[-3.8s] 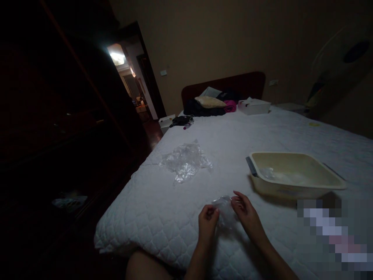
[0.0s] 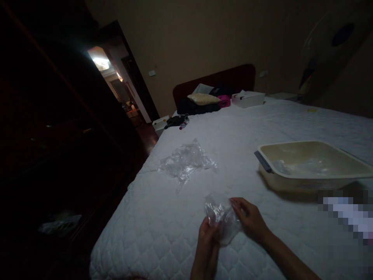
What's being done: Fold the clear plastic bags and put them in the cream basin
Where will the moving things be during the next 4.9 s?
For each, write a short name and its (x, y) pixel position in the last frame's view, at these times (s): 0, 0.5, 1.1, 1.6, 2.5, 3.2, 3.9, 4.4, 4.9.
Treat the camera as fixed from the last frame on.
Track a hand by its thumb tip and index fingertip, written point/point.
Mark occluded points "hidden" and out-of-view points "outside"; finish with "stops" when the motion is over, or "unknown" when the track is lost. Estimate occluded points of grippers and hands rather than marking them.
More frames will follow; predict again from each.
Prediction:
clear plastic bag: (222, 218) (233, 213) (237, 245) (232, 253) (244, 236) (243, 237) (232, 218) (227, 223) (230, 215)
left hand: (218, 223)/(217, 211) (199, 221)/(194, 220) (215, 227)/(223, 224) (213, 223)/(220, 232) (210, 227)/(210, 218) (208, 228)/(214, 226) (217, 222)/(213, 204) (201, 221)/(207, 213) (202, 232)/(208, 227)
right hand: (233, 205)/(232, 206) (245, 184)/(257, 193) (247, 216)/(243, 195) (243, 246)/(235, 216) (240, 199)/(246, 199) (233, 195)/(232, 196) (235, 215)/(228, 198) (243, 208)/(236, 204) (220, 244)/(212, 239)

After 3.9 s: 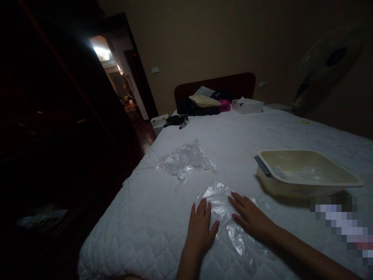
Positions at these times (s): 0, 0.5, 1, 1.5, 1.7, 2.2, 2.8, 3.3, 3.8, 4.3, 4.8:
left hand: (217, 223)/(214, 204) (201, 221)/(208, 213) (203, 232)/(209, 227) (206, 229)/(209, 223) (207, 226)/(210, 221) (211, 231)/(213, 231) (219, 243)/(221, 243) (223, 244)/(221, 245) (222, 242)/(223, 241) (223, 243)/(225, 241) (220, 241)/(224, 236)
right hand: (234, 216)/(228, 200) (245, 210)/(238, 205) (220, 244)/(212, 239) (218, 228)/(216, 229) (220, 222)/(220, 219) (222, 225)/(222, 227) (242, 246)/(233, 243) (237, 240)/(236, 241) (230, 227)/(232, 228) (237, 231)/(230, 224) (253, 261)/(239, 250)

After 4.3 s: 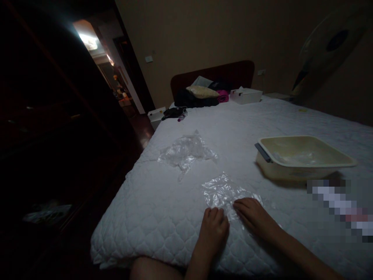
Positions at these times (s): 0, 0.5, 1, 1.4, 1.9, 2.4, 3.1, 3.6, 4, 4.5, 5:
left hand: (226, 223)/(228, 222) (223, 221)/(227, 217) (229, 222)/(229, 225) (228, 222)/(231, 220) (230, 226)/(231, 221) (240, 232)/(240, 231) (241, 233)/(241, 230) (245, 236)/(250, 229) (246, 236)/(249, 229) (246, 238)/(250, 232) (220, 212)/(221, 203)
right hand: (239, 211)/(232, 206) (254, 236)/(242, 227) (245, 229)/(240, 223) (242, 215)/(244, 214) (248, 210)/(245, 205) (260, 236)/(248, 229) (244, 217)/(245, 214) (271, 219)/(260, 212) (263, 221)/(256, 216) (247, 212)/(252, 211) (249, 195)/(246, 197)

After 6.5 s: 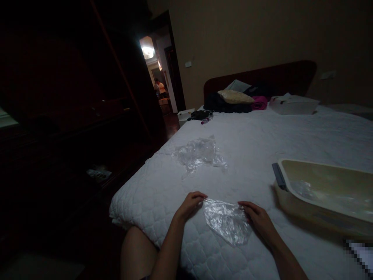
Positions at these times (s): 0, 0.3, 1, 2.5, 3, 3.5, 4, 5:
clear plastic bag: (227, 220) (228, 222) (227, 220) (226, 224) (228, 225) (223, 227) (222, 234) (220, 233)
left hand: (206, 199)/(207, 199) (209, 203)/(208, 196) (207, 204)/(204, 217) (210, 213)/(207, 215) (209, 213)/(206, 216) (207, 217)/(209, 217) (206, 223)/(209, 220) (211, 254)/(218, 233)
right hand: (243, 206)/(238, 204) (240, 208)/(239, 202) (248, 213)/(249, 221) (246, 225)/(250, 225) (250, 223)/(253, 210) (246, 224)/(234, 212) (241, 257)/(229, 243) (223, 254)/(220, 228)

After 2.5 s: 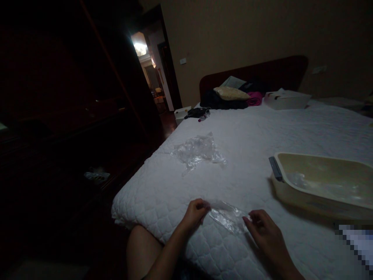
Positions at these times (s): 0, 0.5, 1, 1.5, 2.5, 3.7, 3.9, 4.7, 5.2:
clear plastic bag: (227, 216) (230, 217) (224, 220) (224, 226) (222, 225) (226, 227) (226, 229) (228, 214) (227, 210)
left hand: (211, 207)/(208, 210) (211, 208)/(208, 210) (209, 211)/(211, 211) (208, 217)/(211, 214) (214, 245)/(220, 225) (212, 251)/(218, 239) (213, 233)/(218, 228) (219, 220)/(222, 216) (219, 213)/(219, 205)
right hand: (246, 216)/(250, 215) (250, 214)/(252, 202) (247, 215)/(234, 204) (242, 246)/(230, 233) (226, 244)/(222, 220) (242, 235)/(232, 225) (242, 234)/(231, 225) (235, 225)/(233, 225) (232, 211)/(237, 211)

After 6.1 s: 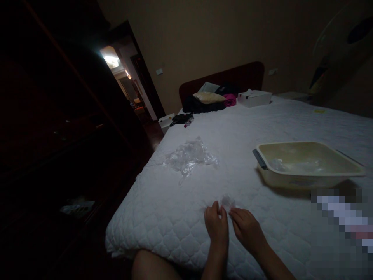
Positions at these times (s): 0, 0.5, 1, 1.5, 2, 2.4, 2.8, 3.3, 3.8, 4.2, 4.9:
clear plastic bag: (226, 205) (225, 204) (242, 213) (261, 208) (318, 149) (304, 165) (302, 167) (306, 165) stops
clear plastic bag: hidden hidden hidden hidden hidden hidden hidden hidden (208, 159) (216, 159) (228, 216)
left hand: (219, 208)/(218, 202) (221, 214)/(224, 201) (235, 214)/(233, 210) (254, 209)/(251, 212) (233, 196)/(234, 194) (231, 196)/(232, 194) (231, 196)/(232, 194) (227, 198)/(230, 193) (208, 203)/(210, 196) (209, 203)/(210, 196) (219, 206)/(220, 212)
right hand: (236, 218)/(229, 214) (234, 217)/(228, 211) (245, 204)/(240, 201) (266, 197)/(261, 197) (319, 141)/(316, 149) (309, 156)/(304, 156) (303, 165)/(297, 165) (251, 152)/(246, 149) (217, 175)/(214, 172) (222, 160)/(222, 170) (231, 203)/(231, 199)

